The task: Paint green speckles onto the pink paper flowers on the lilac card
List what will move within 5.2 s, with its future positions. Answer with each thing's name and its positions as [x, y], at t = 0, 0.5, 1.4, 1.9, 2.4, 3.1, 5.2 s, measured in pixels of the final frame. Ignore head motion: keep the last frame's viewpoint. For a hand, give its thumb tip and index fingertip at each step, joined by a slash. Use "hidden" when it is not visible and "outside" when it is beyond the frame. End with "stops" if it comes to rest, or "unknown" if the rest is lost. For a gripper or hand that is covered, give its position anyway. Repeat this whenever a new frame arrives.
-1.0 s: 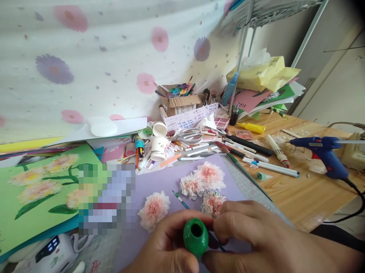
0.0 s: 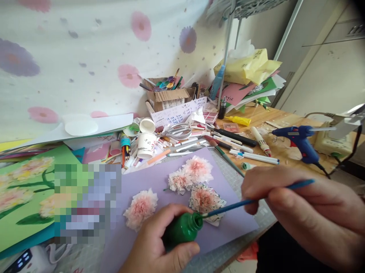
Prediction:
green paint bottle: [182, 229] [181, 226] [180, 224] [178, 220] [171, 211] [173, 214] hidden
thin blue paintbrush: [258, 199] [240, 191] [246, 202] [258, 181] [235, 182] [225, 180] [231, 174]
left hand: [201, 246]/[194, 217] [194, 237]/[193, 215] [194, 234]/[192, 211] [190, 225]/[187, 209] [181, 214]/[177, 203] [183, 217]/[178, 204] unknown
right hand: [270, 201]/[248, 206] [256, 168]/[245, 185] [257, 196]/[246, 207] [276, 158]/[270, 173] [240, 161]/[244, 172] [225, 159]/[231, 170] [232, 157]/[235, 169]

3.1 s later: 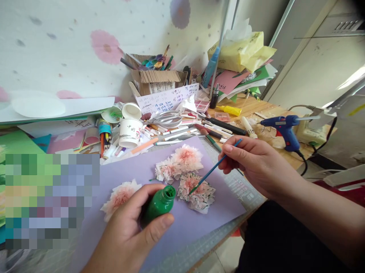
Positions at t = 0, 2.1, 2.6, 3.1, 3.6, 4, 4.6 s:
thin blue paintbrush: [216, 167] [222, 161] [221, 164] [223, 170] [231, 173] [233, 177] [232, 178]
right hand: [217, 144]/[223, 156] [224, 143]/[227, 155] [222, 151]/[225, 163] [224, 157]/[225, 170] [232, 165]/[231, 172] [236, 175]/[230, 177] [236, 168]/[234, 177]

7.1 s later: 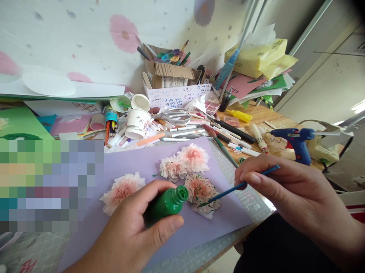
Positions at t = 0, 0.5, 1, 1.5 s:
right hand: [240, 176]/[239, 186] [238, 173]/[241, 185] [235, 171]/[238, 183] [238, 167]/[239, 182]

